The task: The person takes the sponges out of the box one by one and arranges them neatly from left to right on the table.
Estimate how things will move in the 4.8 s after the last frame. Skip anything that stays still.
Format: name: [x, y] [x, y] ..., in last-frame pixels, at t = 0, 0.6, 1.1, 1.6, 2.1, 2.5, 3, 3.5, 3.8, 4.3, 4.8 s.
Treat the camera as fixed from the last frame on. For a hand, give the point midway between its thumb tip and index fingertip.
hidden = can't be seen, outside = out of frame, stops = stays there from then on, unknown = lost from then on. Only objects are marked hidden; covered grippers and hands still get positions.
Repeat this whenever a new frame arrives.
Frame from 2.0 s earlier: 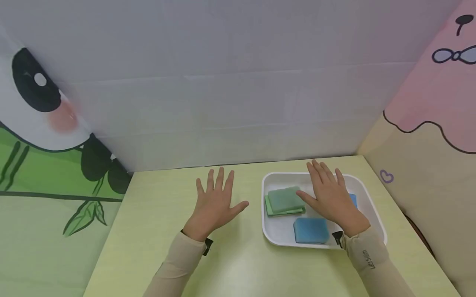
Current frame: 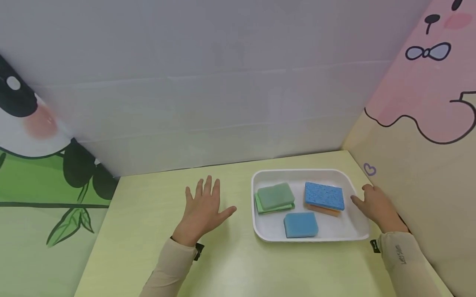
gray-green sponge: [275, 196] [275, 196] [275, 196] [275, 196] [275, 196] [275, 196] [276, 194] [277, 194] [278, 193] [271, 189] [249, 185]
left hand: [220, 192] [222, 195] [223, 196] [235, 196] [255, 194] [267, 193] [273, 194] [273, 196] [274, 195] [266, 191] [242, 188]
right hand: [351, 194] [349, 204] stops

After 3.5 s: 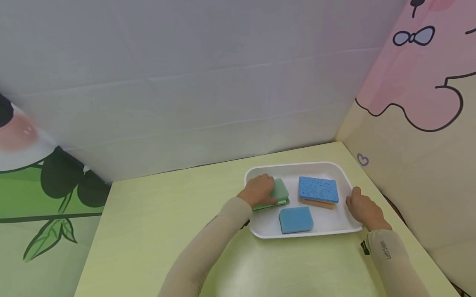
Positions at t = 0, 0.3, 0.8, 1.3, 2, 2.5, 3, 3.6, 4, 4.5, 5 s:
gray-green sponge: [270, 191] [271, 190] [264, 186] [241, 183] [196, 190] [178, 195] [162, 197] [150, 197] [151, 202] stops
left hand: [267, 193] [267, 192] [258, 188] [234, 186] [191, 194] [173, 198] [160, 200] [147, 197] [150, 202] stops

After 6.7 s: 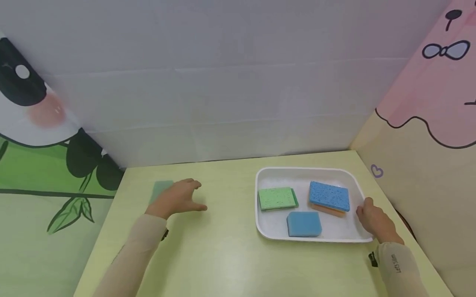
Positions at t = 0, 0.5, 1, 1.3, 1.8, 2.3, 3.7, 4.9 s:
light green speckled sponge: [277, 198] [277, 198] [277, 198] [277, 198] [277, 198] [277, 198] [268, 185] [222, 184]
left hand: [197, 197] [234, 192] [256, 195] [265, 199] [269, 202] [269, 202] [257, 190] [216, 189]

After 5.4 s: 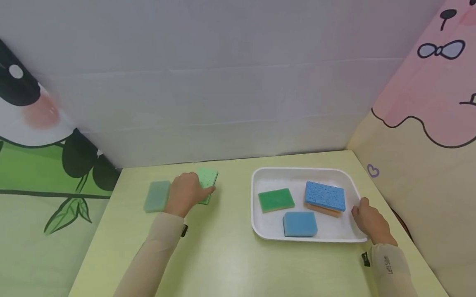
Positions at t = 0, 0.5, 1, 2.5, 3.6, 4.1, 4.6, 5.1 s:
light green speckled sponge: [205, 186] [190, 186] [185, 191] [182, 195] stops
left hand: [199, 190] [188, 190] [183, 194] [181, 198] [182, 195] [196, 188] [221, 186] [245, 192]

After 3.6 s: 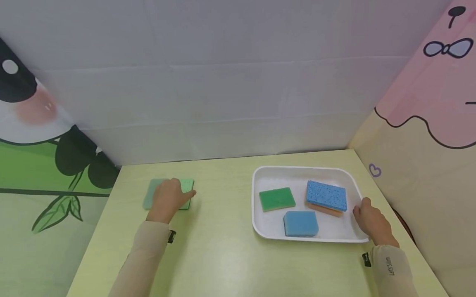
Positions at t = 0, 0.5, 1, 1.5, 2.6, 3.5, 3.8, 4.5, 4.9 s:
dark green scouring sponge: [277, 200] [277, 200] [277, 200] [277, 200] [278, 199] [278, 197] [278, 194] [269, 186] [256, 179]
left hand: [182, 194] [196, 187] [221, 185] [246, 191] [270, 202] [266, 200] [265, 198] [255, 191] [245, 188]

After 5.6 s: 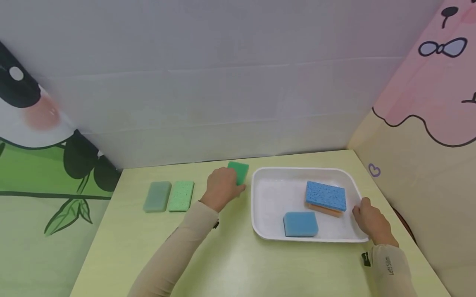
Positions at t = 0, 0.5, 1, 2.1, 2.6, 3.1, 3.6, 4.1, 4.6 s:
dark green scouring sponge: [235, 176] [221, 181] [210, 187] [207, 190] stops
left hand: [232, 187] [219, 190] [209, 194] [207, 198] [206, 197] [211, 196] [211, 199] [216, 197] [220, 197]

